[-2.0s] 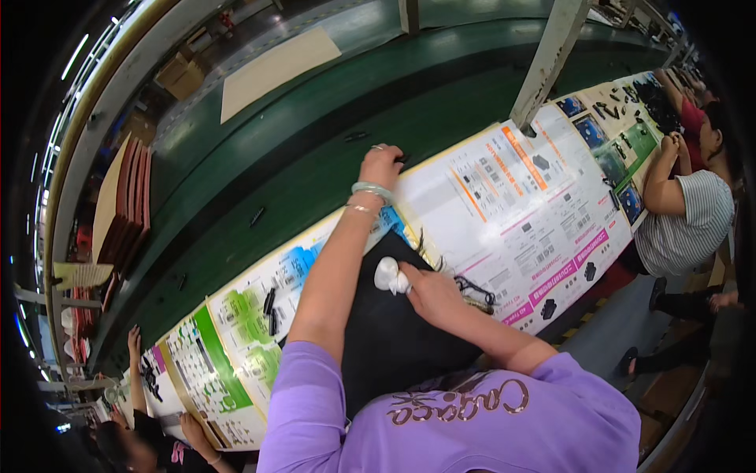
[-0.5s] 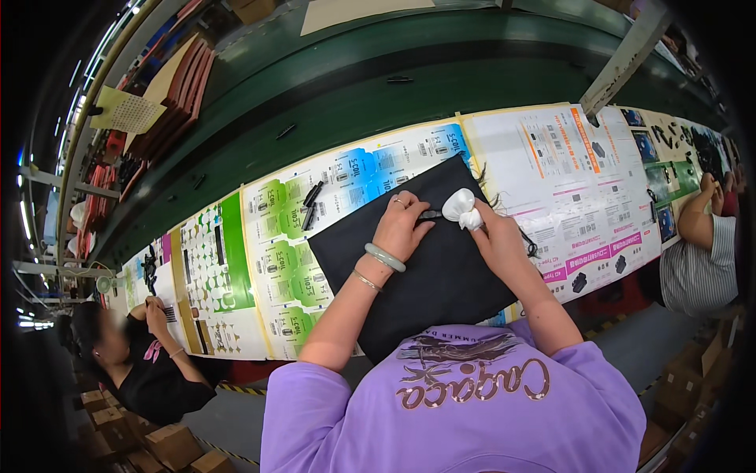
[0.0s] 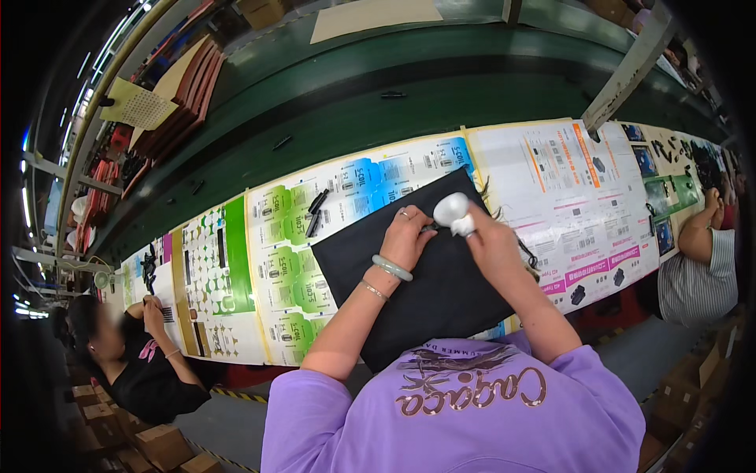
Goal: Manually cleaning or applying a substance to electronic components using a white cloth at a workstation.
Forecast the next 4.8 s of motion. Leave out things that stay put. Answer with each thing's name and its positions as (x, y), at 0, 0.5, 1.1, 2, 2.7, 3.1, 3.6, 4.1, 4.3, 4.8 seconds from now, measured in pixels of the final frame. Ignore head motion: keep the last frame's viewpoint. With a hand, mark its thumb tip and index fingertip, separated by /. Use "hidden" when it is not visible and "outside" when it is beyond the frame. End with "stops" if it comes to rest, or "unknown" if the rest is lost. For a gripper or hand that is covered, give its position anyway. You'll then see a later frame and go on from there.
white cloth wad: (454, 214) (456, 220) (469, 212) (468, 200) (462, 210) (462, 211) (462, 211) (457, 209) (460, 207) (466, 204)
small black component: (429, 227) (349, 188) (252, 146) stops
small black component: (393, 95) (393, 95) (433, 193) hidden (426, 213) (389, 157) (311, 133) stops
small black component: (318, 201) (318, 201) (318, 201) (318, 201) (318, 201) (318, 201) (331, 190) (429, 223) (426, 224) (432, 218)
left hand: (432, 234)/(428, 224) (342, 126)/(340, 116) (429, 214)/(431, 199) (428, 228)/(446, 210) (431, 234)/(431, 220) (402, 172)/(400, 162) (338, 199)/(331, 190) (433, 230)/(427, 220) (433, 229)/(426, 222) (426, 228)/(435, 220)
right hand: (469, 233)/(465, 202) (470, 237)/(468, 213) (479, 232)/(479, 204) (479, 218)/(476, 195) (479, 234)/(473, 201) (475, 230)/(470, 206) (471, 228)/(472, 206) (471, 229)/(469, 201) (469, 230)/(467, 199) (478, 224)/(476, 198)

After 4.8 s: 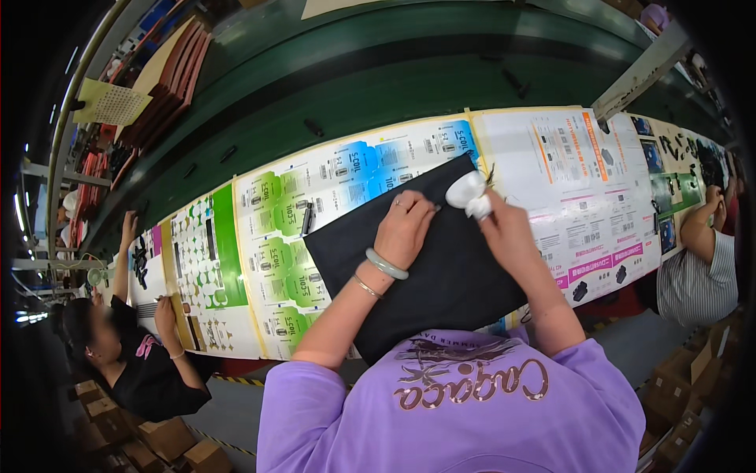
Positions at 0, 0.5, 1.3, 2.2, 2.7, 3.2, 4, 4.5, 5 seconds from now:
white cloth wad: (469, 194) (476, 204) (469, 204) (465, 205) (467, 204) (458, 197) (483, 186) (473, 206) (468, 208)
small black component: (433, 208) (446, 214) (357, 110) (245, 136) stops
small black component: (490, 58) (490, 58) (490, 58) (403, 99) (364, 156) (337, 199) stops
small black component: (512, 78) (512, 78) (512, 78) (512, 78) (451, 74) (432, 206) (437, 212) (440, 215) (425, 167)
left hand: (426, 218)/(436, 210) (437, 225)/(445, 210) (352, 126)/(348, 118) (368, 129)/(388, 115) (429, 96)/(436, 85) (433, 218)/(433, 192) (427, 221)/(449, 202) (441, 225)/(439, 212) (438, 208)/(435, 196)

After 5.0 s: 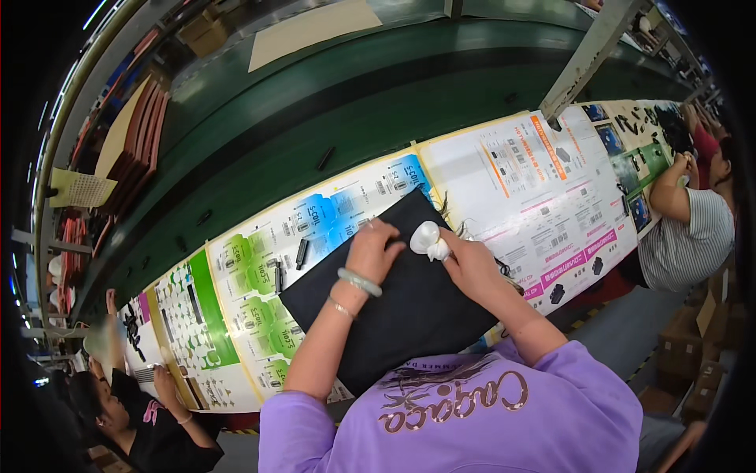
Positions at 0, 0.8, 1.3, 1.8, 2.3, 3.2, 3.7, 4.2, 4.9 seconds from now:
white cloth wad: (429, 241) (432, 232) (422, 239) (411, 245) (406, 246) (423, 233) (421, 236) (419, 236) (408, 231)
small black component: (300, 261) (191, 244) stops
small black component: (325, 157) (353, 231) (342, 273) (342, 283) (340, 290) (361, 276) (305, 159) (197, 220) (197, 220)
small black component: hidden hidden (417, 125) (417, 125) (417, 125) (417, 125) (417, 125) (406, 108) (356, 267)
left hand: (400, 246)/(396, 235) (381, 231)/(376, 214) (388, 257)/(380, 245) (389, 266)/(382, 262) (386, 263)/(384, 260) (393, 262)/(387, 253) (322, 166)/(316, 161) (411, 128)/(409, 119) (392, 249)/(381, 230)
right hand: (446, 259)/(439, 231) (444, 250)/(440, 226) (433, 257)/(430, 233) (428, 261)/(420, 231) (427, 262)/(414, 234) (442, 255)/(435, 221) (436, 257)/(432, 224) (435, 258)/(430, 222) (428, 251)/(418, 218)

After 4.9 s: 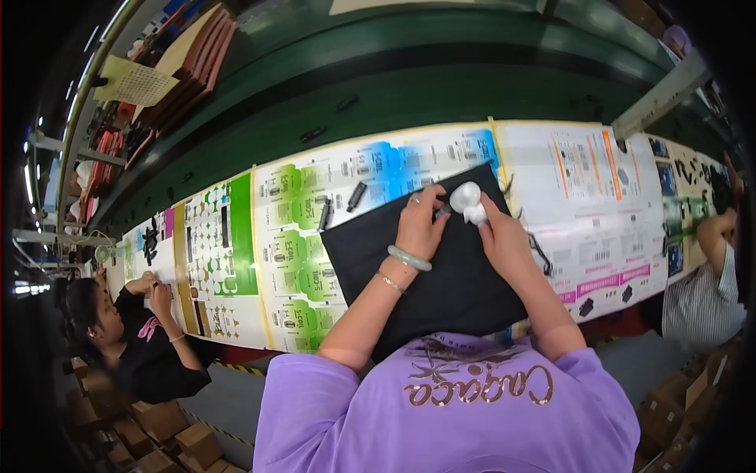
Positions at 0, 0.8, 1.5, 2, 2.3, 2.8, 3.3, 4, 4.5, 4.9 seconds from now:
white cloth wad: (468, 202) (484, 209) (484, 205) (484, 203) (482, 203) (485, 200) (469, 213) (484, 214) (472, 214) (476, 209)
small black component: (357, 196) (357, 196) (357, 196) (366, 193) (380, 197) (408, 206) (443, 218) (454, 214) (450, 210) (380, 88)
small black component: (441, 210) (450, 215) (438, 185) (311, 118) stops
left hand: (446, 216)/(442, 194) (446, 221)/(451, 209) (447, 194)/(445, 185) (372, 199)/(370, 185) (382, 117)/(381, 112) (448, 215)/(446, 205) (445, 227)/(441, 207) (444, 226)/(445, 213) (446, 228)/(444, 216) (373, 104)/(367, 99)
right hand: (483, 227)/(481, 192) (495, 233)/(498, 203) (496, 227)/(496, 198) (495, 227)/(497, 197) (492, 225)/(496, 197) (495, 224)/(499, 198) (484, 237)/(481, 203) (493, 237)/(497, 205) (484, 236)/(486, 200) (487, 231)/(489, 202)

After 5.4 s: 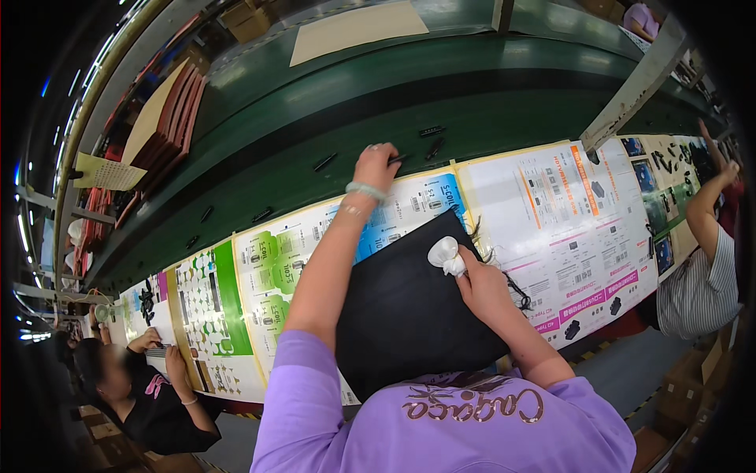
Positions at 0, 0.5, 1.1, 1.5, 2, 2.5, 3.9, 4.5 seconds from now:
small black component: (397, 158) (363, 206) (336, 244) stops
small black component: (433, 149) (433, 149) (433, 149) (433, 149) (433, 149) (433, 149) (433, 149) (327, 239)
small black component: (431, 130) (431, 130) (431, 130) (391, 143) (396, 287) (387, 285) (366, 204) (242, 214)
left hand: (397, 165)/(394, 157) (395, 168)/(385, 167) (353, 205)/(353, 195) (392, 153)/(389, 142) (416, 264)/(411, 251) (418, 267)/(412, 253) (393, 192)/(387, 180) (347, 224)/(345, 213)

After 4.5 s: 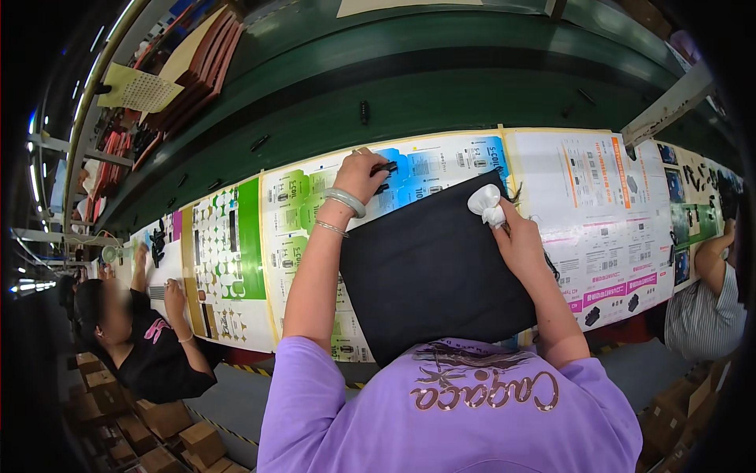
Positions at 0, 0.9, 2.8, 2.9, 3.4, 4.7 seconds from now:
small black component: (379, 188) (379, 188) (440, 212) (444, 213) (445, 213) (387, 106)
small black component: (383, 168) (454, 217) (358, 115) stops
left hand: (384, 173)/(384, 162) (449, 222)/(456, 207) (441, 216)/(442, 199) (447, 218)/(444, 196) (436, 213)/(451, 198) (388, 110)/(379, 107)

